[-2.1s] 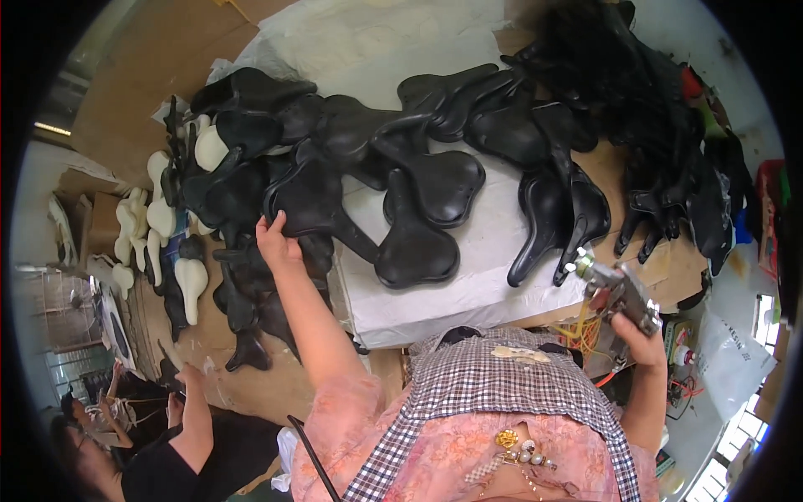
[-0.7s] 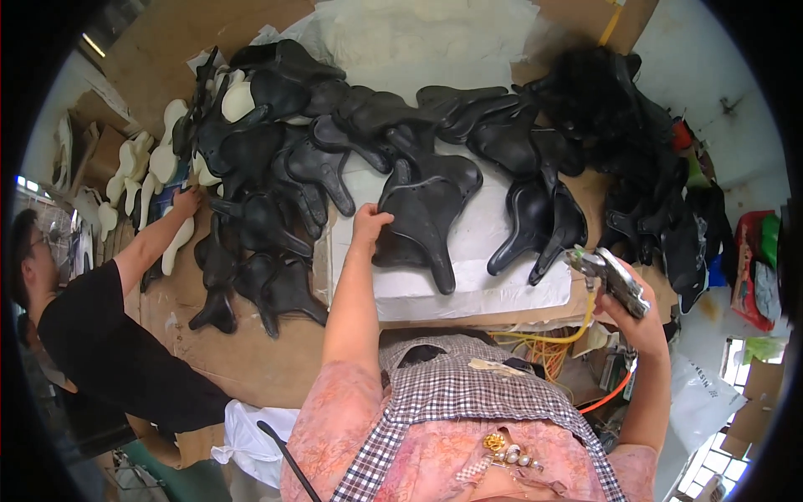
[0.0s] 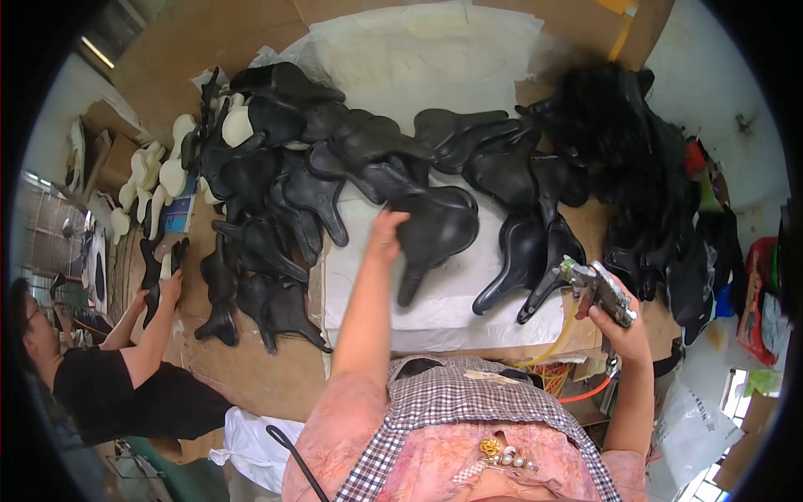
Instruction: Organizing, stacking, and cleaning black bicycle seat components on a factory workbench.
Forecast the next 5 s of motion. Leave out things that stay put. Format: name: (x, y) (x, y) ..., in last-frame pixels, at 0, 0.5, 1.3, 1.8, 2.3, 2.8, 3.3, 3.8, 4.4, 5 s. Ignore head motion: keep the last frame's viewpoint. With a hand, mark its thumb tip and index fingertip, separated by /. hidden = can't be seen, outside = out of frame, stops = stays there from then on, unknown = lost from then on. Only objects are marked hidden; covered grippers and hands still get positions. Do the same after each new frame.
metal spray gun: (600, 290) (591, 256) (586, 239) (594, 272) (568, 264) (595, 236) (538, 157) (565, 194) (571, 221) (558, 237)
black saddle cover: (433, 231) (248, 153) hidden hidden hidden hidden hidden hidden hidden hidden
black saddle cover: (408, 203) (408, 203) (408, 203) (408, 203) (272, 142) hidden hidden hidden hidden hidden
black saddle cover: (376, 141) (376, 141) (350, 145) (401, 179) (403, 165) (403, 165) (313, 154) hidden hidden hidden
black saddle cover: (443, 128) (443, 128) (443, 128) (443, 128) (443, 128) (443, 128) (443, 128) (443, 128) (443, 128) (426, 188)
left hand: (405, 216)/(407, 204) (244, 202)/(258, 199) (327, 160)/(321, 156) (377, 189)/(375, 181) (236, 164)/(233, 173) (406, 146)/(414, 139) (296, 177)/(295, 165) (343, 131)/(340, 133) (382, 94)/(378, 86) (402, 185)/(405, 171)
right hand: (589, 310)/(591, 269) (585, 281)/(584, 238) (581, 274)/(575, 220) (588, 294)/(588, 251) (558, 289)/(558, 245) (588, 255)/(593, 222) (530, 182)/(526, 144) (556, 216)/(558, 179) (562, 240)/(566, 208) (550, 261)/(553, 220)

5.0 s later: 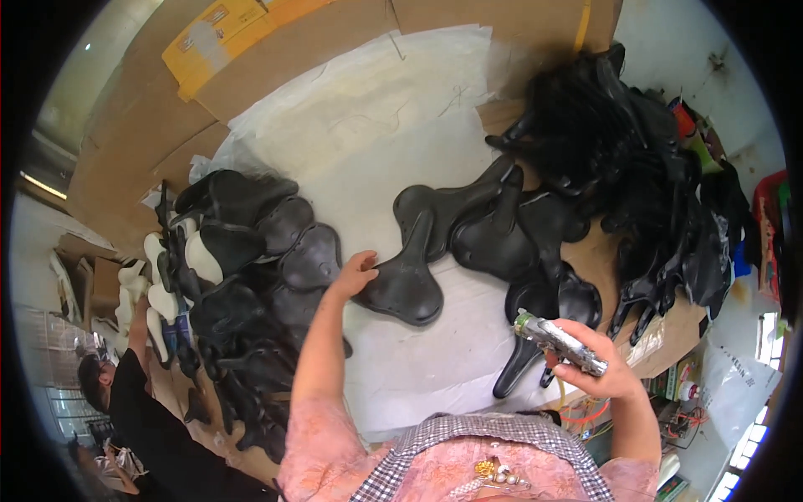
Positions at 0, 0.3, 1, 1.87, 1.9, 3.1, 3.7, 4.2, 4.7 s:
metal spray gun: (561, 343) (565, 390) (586, 344) (560, 376) (559, 381) (573, 353) (606, 354) (614, 398) (610, 431)
black saddle cover: (403, 284) (395, 293) (220, 271) hidden hidden hidden hidden hidden hidden
black saddle cover: (429, 211) (429, 211) (429, 211) (429, 211) (429, 211) (391, 234) (228, 224) hidden hidden
black saddle cover: (492, 238) (492, 238) (492, 238) (492, 238) (492, 238) (492, 238) (492, 238) (442, 249) (385, 310)
left hand: (377, 273)/(375, 254) (378, 293)/(378, 280) (247, 278)/(261, 258) (385, 277)/(374, 261) (381, 273)/(368, 257) (369, 245)/(365, 235) (276, 237)/(283, 235) (429, 244)/(423, 231) (340, 331)/(336, 307)
right hand: (555, 371)/(552, 323) (558, 414)/(558, 367) (577, 372)/(581, 327) (553, 404)/(553, 358) (553, 408)/(552, 362) (559, 384)/(567, 332) (594, 383)/(603, 337) (604, 424)/(611, 381) (598, 454)/(609, 411)

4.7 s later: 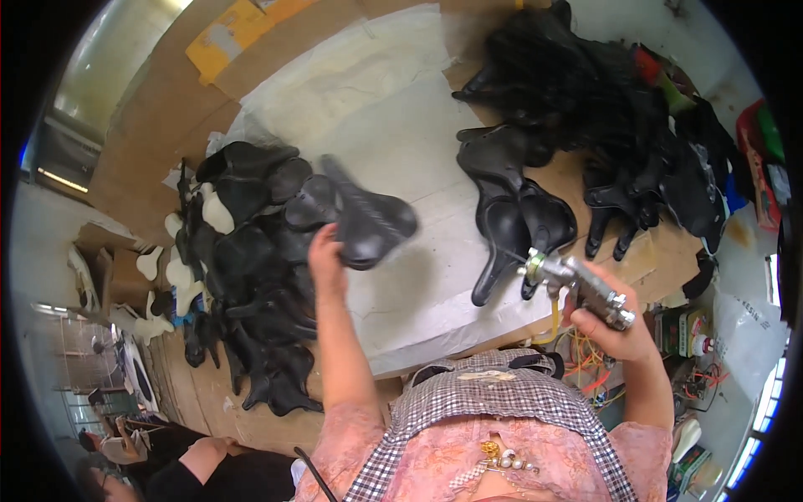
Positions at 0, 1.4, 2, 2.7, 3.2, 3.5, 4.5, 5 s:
metal spray gun: (581, 287) (585, 315) (603, 321) (578, 307) (587, 298) (610, 279) (656, 245) (642, 258)
black saddle cover: (503, 236) (351, 214) hidden hidden hidden hidden hidden hidden
black saddle cover: (548, 220) (548, 220) (520, 198) (429, 242) (256, 255) hidden hidden hidden
black saddle cover: (492, 154) (492, 154) (492, 154) (492, 154) (492, 154) (492, 154) (257, 146) hidden
left hand: (331, 245)/(329, 225) (335, 228)/(334, 217) (487, 195)/(484, 193) (403, 261)/(398, 238) (284, 261)/(290, 249) (423, 173)/(414, 170) (362, 158)/(377, 154) (494, 145)/(488, 145)
right hand: (575, 318)/(573, 265) (583, 343)/(581, 290) (610, 333)/(616, 293) (562, 336)/(560, 292) (571, 324)/(572, 279) (600, 290)/(599, 252) (658, 247)/(651, 208) (653, 248)/(646, 217)

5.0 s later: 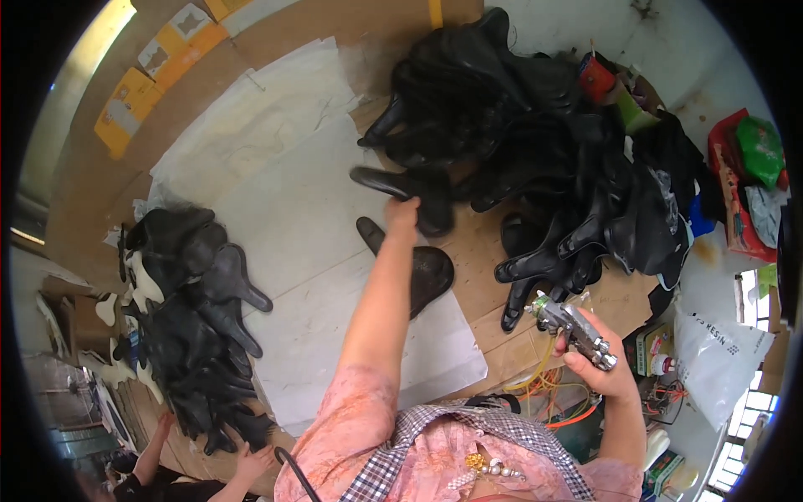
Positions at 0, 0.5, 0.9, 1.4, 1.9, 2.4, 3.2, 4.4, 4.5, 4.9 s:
metal spray gun: (573, 330) (542, 314) (548, 344) (526, 374) (484, 341) (443, 322) stops
black saddle cover: (420, 196) (321, 292) (220, 265) (220, 265) hidden hidden hidden hidden hidden hidden
black saddle cover: (424, 274) (424, 274) (416, 274) (357, 271) (278, 298) hidden hidden hidden hidden hidden
stack of black saddle covers: hidden hidden hidden (455, 86) (455, 86) (455, 86) (363, 147) (283, 219) (282, 221) (280, 237)
black saddle cover: hidden hidden hidden hidden hidden hidden hidden (391, 249) (390, 237) (313, 142)
left hand: (409, 197)/(405, 196) (305, 269)/(308, 263) (388, 237)/(382, 232) (320, 280)/(323, 265) (259, 316)/(255, 302) (364, 151)/(360, 151) (379, 199)/(355, 178) (328, 248)/(327, 206) (326, 258)/(331, 213) (335, 263)/(336, 236)
right hand: (566, 360)/(569, 311) (525, 383)/(520, 314) (538, 387)/(543, 338) (523, 417)/(519, 373) (467, 387)/(468, 339) (514, 124)/(535, 98) (390, 196)/(402, 143) (454, 226)/(419, 219) (453, 224)/(421, 217) (346, 149)/(331, 138)

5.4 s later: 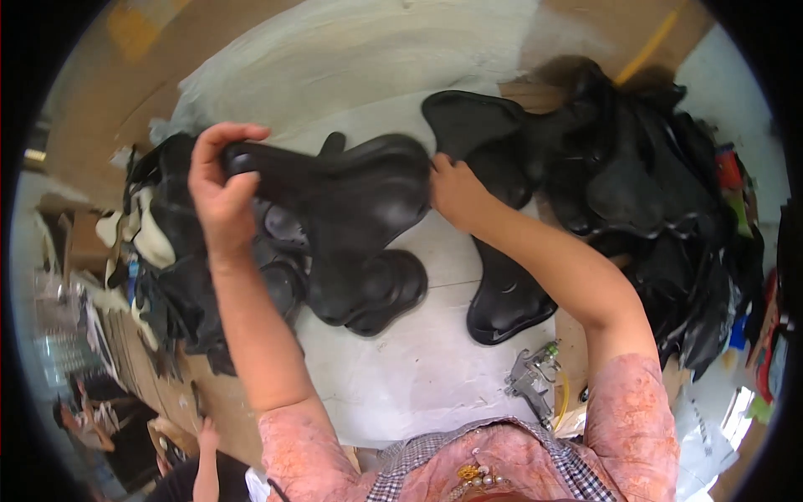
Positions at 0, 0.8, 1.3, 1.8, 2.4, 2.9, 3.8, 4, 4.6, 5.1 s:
metal spray gun: (533, 379) (533, 379) (533, 379) (533, 379) (531, 362) outside (522, 490) (513, 499) (551, 489) (562, 481)
stack of black saddle covers: (351, 213) (405, 195) (405, 195) hidden hidden hidden hidden hidden hidden hidden
stack of black saddle covers: (634, 176) (634, 176) (599, 201) (537, 278) (523, 307) stops
black saddle cover: hidden hidden hidden hidden (408, 286) (381, 301) hidden hidden hidden hidden
black saddle cover: hidden hidden hidden hidden hidden hidden (306, 247) (263, 245) (257, 341) (247, 347)
black saddle cover: hidden hidden hidden hidden hidden hidden (394, 329) (394, 329) (394, 329) (384, 309)
left hand: (249, 180)/(240, 132) (576, 152)/(560, 133) (552, 194)/(536, 150) (356, 338)/(334, 293) (377, 298)/(360, 278) (342, 336)/(341, 312) (300, 231)/(300, 213) (253, 214)/(257, 205) (245, 313)/(254, 297) (387, 280)/(388, 266)
right hand: (444, 191)/(432, 177) (668, 148)/(672, 151) (602, 186)/(623, 173) (539, 238)/(538, 212) (528, 385)/(530, 356) outside/(536, 493) outside/(527, 469) outside/(514, 483) (533, 499)/(551, 472) (545, 494)/(564, 463)

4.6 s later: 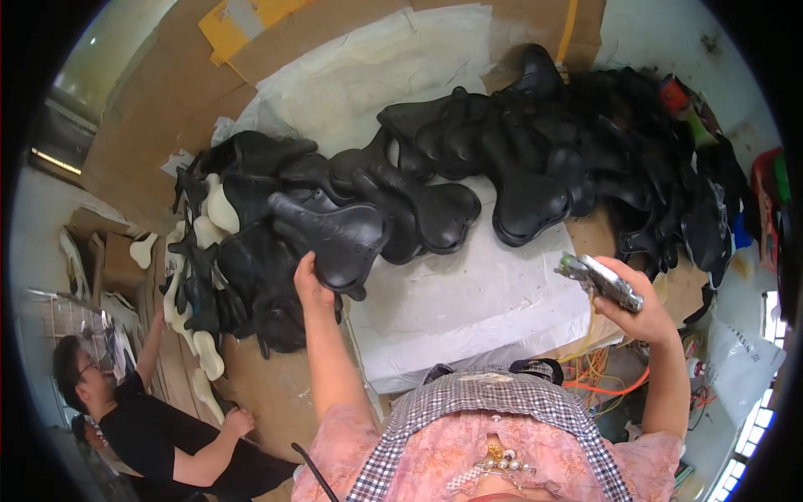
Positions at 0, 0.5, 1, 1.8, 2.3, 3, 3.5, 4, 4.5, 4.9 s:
metal spray gun: (601, 281) (609, 287) (564, 305) (575, 242) (554, 267) (526, 243) (555, 257) (571, 237) (593, 185) (557, 172)
black saddle cover: (439, 213) (435, 202) (273, 177) hidden hidden hidden hidden hidden hidden hidden
black saddle cover: hidden hidden (407, 225) (349, 222) hidden hidden hidden hidden hidden hidden
black saddle cover: hidden hidden hidden (419, 208) (336, 148) hidden hidden hidden hidden hidden
black saddle cover: hidden hidden hidden (367, 156) (367, 156) (363, 180) (326, 200) (346, 212) hidden hidden
black saddle cover: hidden hidden hidden hidden hidden hidden hidden (478, 144) (491, 143) (506, 145)
left hand: (314, 251)/(322, 240) (429, 215)/(427, 207) (275, 204)/(278, 194) (335, 233)/(333, 223) (348, 183)/(337, 178) (345, 190)/(341, 185) (306, 227)/(306, 219) (471, 124)/(445, 115) (476, 131)/(454, 107) (490, 131)/(457, 108)
right hand: (594, 304)/(591, 262) (603, 310)/(602, 268) (562, 326)/(557, 285) (567, 273)/(564, 228) (549, 292)/(548, 254) (523, 275)/(516, 232) (553, 286)/(550, 236) (564, 264)/(564, 232) (583, 204)/(584, 182) (548, 184)/(548, 171)

